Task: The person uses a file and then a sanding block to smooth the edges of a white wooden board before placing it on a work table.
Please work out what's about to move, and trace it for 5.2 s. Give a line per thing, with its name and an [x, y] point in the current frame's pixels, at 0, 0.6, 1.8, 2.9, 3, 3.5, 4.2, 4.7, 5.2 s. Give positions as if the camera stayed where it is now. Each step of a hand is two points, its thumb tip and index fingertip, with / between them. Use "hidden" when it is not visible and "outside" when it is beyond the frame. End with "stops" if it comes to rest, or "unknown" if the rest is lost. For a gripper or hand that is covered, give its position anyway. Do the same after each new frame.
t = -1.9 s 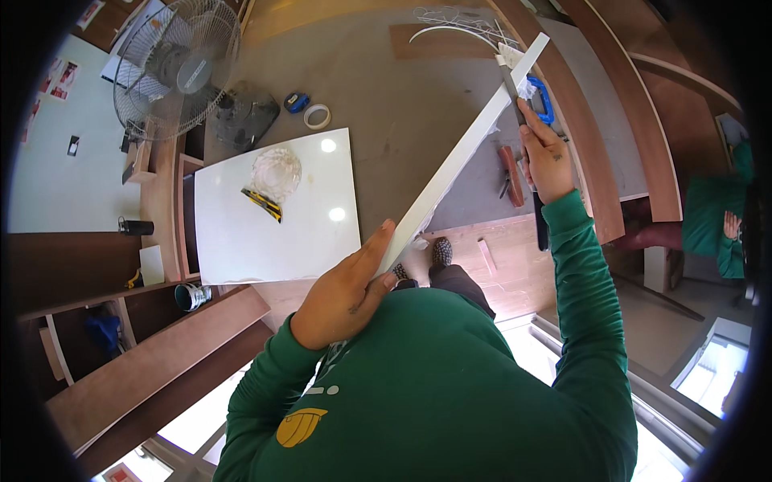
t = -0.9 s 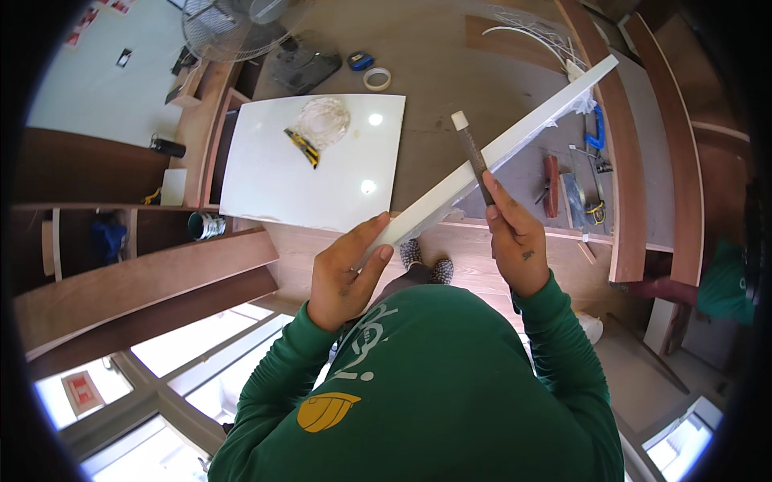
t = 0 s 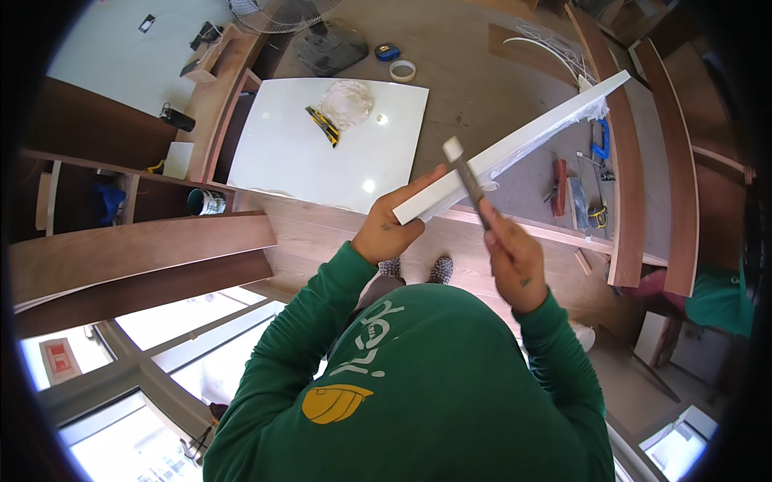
white wooden board: [513, 147] [505, 149] [496, 145] [505, 147] [508, 147] [509, 145] [512, 145] stops
metal file with black handle: [484, 214] [441, 244] [429, 257] [486, 175] stops
left hand: [418, 220]/[439, 171] [435, 221]/[447, 175] [435, 217]/[446, 173] [413, 229]/[442, 181] [411, 227]/[435, 183] [402, 241]/[387, 235] [410, 226]/[388, 221] [416, 230]/[387, 222] [409, 230]/[386, 224]
right hand: [490, 237]/[484, 200] [443, 271]/[442, 235] [435, 273]/[436, 261] [456, 169]/[490, 155] [453, 168]/[487, 155] [450, 164]/[481, 154] [448, 163]/[479, 154] [450, 163]/[479, 154] [454, 164]/[484, 154]

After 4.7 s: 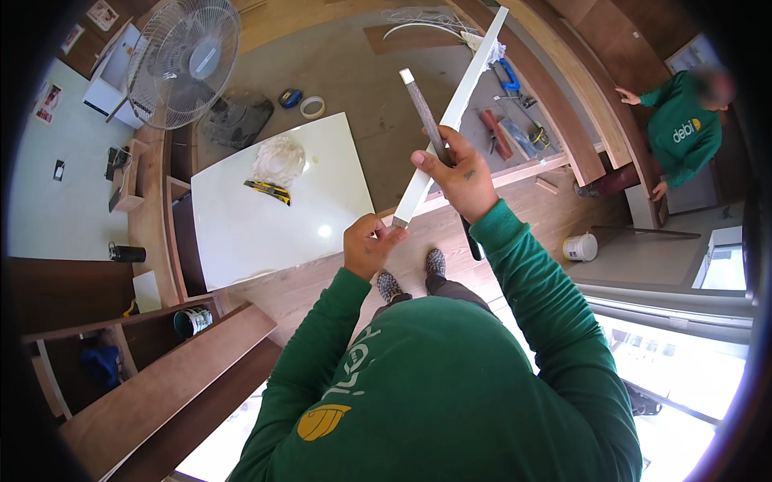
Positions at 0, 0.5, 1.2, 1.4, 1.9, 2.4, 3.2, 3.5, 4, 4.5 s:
left hand: [408, 232]/[380, 240] [398, 239]/[375, 246] [369, 317]/[365, 312] [376, 246]/[372, 261] [412, 227]/[383, 234] [408, 220]/[398, 191] [404, 200]/[400, 190] [404, 211]/[405, 189] [390, 234]/[389, 214] [394, 228]/[375, 215]

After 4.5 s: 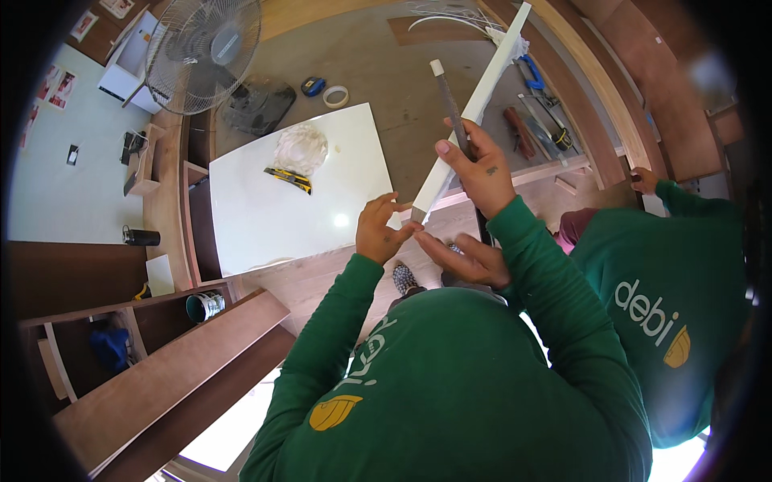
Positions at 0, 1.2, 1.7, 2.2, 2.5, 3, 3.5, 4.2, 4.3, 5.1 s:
metal file with black handle: [463, 143] [471, 143] [469, 148] [467, 145] [462, 147] [456, 150] [456, 150] [483, 196] [483, 209] [484, 241]
left hand: [417, 223]/[398, 208] [399, 237]/[390, 220] [409, 242]/[399, 219] [385, 256]/[380, 246] [422, 228]/[401, 186] [414, 210]/[409, 185] [430, 215]/[413, 182] [438, 214]/[443, 159] [438, 215]/[444, 159] [442, 208]/[444, 158]
right hand: [438, 144]/[445, 128] [449, 141]/[456, 121] [444, 148]/[453, 129] [442, 147]/[449, 128] [439, 147]/[447, 132] [431, 148]/[442, 132] [431, 149]/[442, 131] [483, 203]/[484, 163] [485, 218]/[483, 177] [487, 247]/[486, 240]

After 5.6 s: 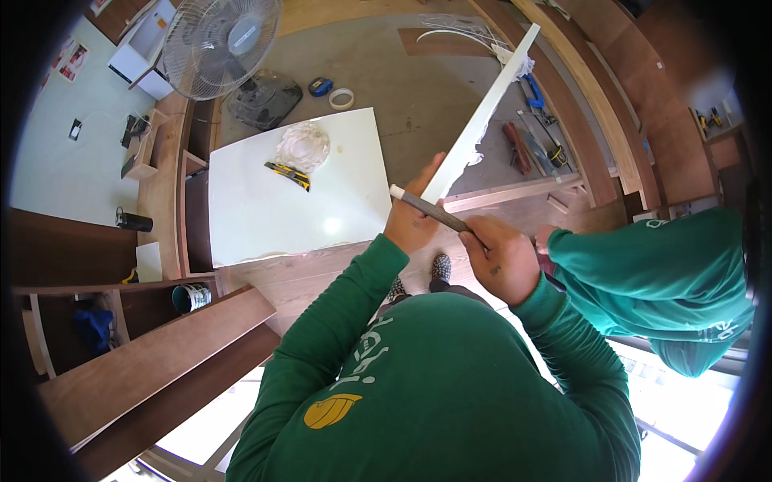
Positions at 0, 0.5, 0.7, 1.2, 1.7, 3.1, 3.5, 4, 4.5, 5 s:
metal file with black handle: [464, 229] [473, 239] [468, 222] [466, 197] [449, 233] [447, 251] [469, 201] [483, 153] [493, 130] [449, 228]
right hand: [469, 236]/[469, 229] [474, 248]/[472, 240] [472, 227]/[470, 225] [467, 211]/[470, 218] [453, 245]/[453, 243] [445, 265]/[436, 242] [471, 207]/[474, 213] [482, 162]/[486, 173] [489, 137]/[491, 145] [466, 243]/[452, 212]

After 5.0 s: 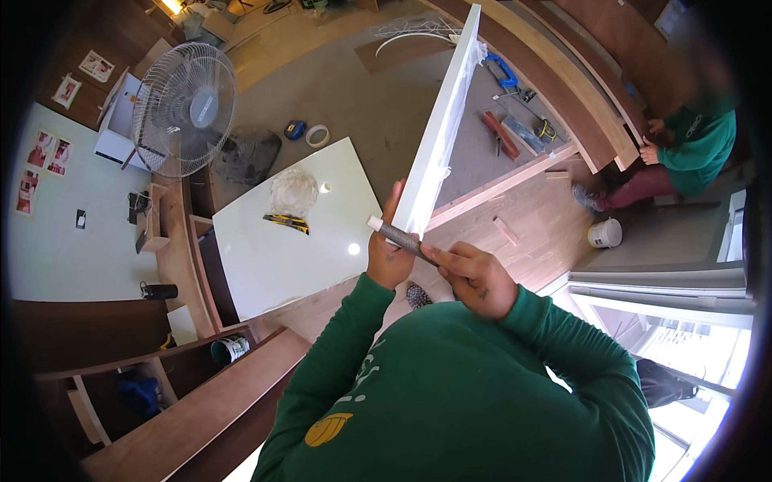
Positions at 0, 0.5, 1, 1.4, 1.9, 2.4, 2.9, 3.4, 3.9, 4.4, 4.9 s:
white wooden board: [442, 127] [438, 132] [440, 138] [440, 138] [451, 126] stops
metal file with black handle: [428, 255] [416, 235] [420, 213] [440, 235] [446, 196] [442, 160] [441, 156] [447, 153] [444, 173] [475, 148] [467, 185]
left hand: [413, 231]/[398, 187] [416, 228]/[399, 185] [415, 230]/[402, 187] [413, 227]/[401, 186] [414, 220]/[416, 168] [411, 207]/[412, 155] [429, 210]/[430, 165] [426, 207]/[428, 157] [428, 210]/[433, 165] [426, 205]/[417, 154] [434, 180]/[433, 142]
right hand: [450, 265]/[425, 241] [436, 254]/[414, 227] [436, 235]/[416, 204] [452, 253]/[436, 222] [456, 212]/[444, 182] [448, 177]/[436, 147] [453, 183]/[440, 151] [459, 180]/[445, 150] [461, 195]/[444, 168] [477, 149]/[465, 130] [476, 203]/[465, 167]

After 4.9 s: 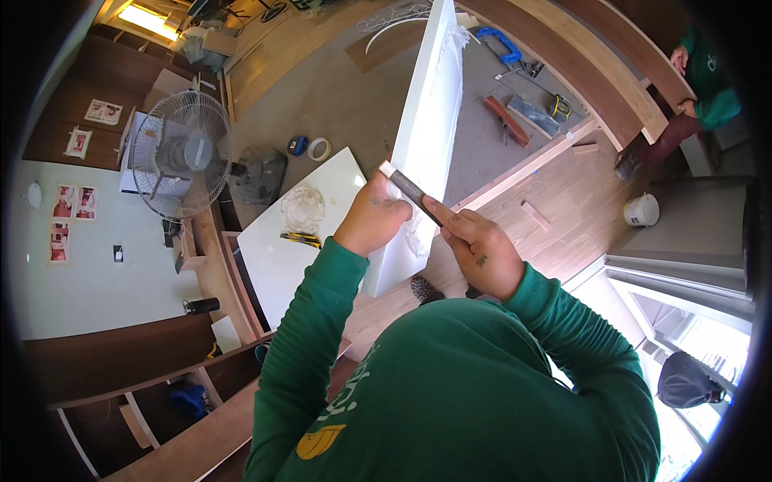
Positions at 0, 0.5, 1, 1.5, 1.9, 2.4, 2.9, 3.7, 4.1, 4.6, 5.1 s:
white wooden board: [422, 139] [428, 137] [435, 133] [437, 135] [433, 136] [434, 131] [437, 132] [428, 128] [422, 128] [419, 127] [410, 142]
metal file with black handle: [435, 213] [435, 192] [426, 149] [434, 101] [431, 94] [536, 240] [556, 294] [548, 265] [543, 259] [547, 271] [552, 259]
left hand: [405, 207]/[404, 161] [407, 213]/[406, 155] [409, 211]/[413, 157] [411, 211]/[414, 156] [403, 212]/[410, 161] [400, 192]/[397, 134] [431, 118]/[420, 66] [392, 238]/[384, 187] [386, 236]/[363, 204] [385, 230]/[374, 207] [392, 270]/[374, 218]
right hand: [449, 231]/[429, 195] [448, 210]/[426, 174] [445, 173]/[419, 141] [447, 132]/[423, 98] [440, 111]/[417, 87] [533, 225]/[531, 211] [556, 298]/[552, 289] [545, 266]/[544, 255] [530, 255]/[534, 258] [540, 273]/[545, 278] [544, 260]/[547, 264]

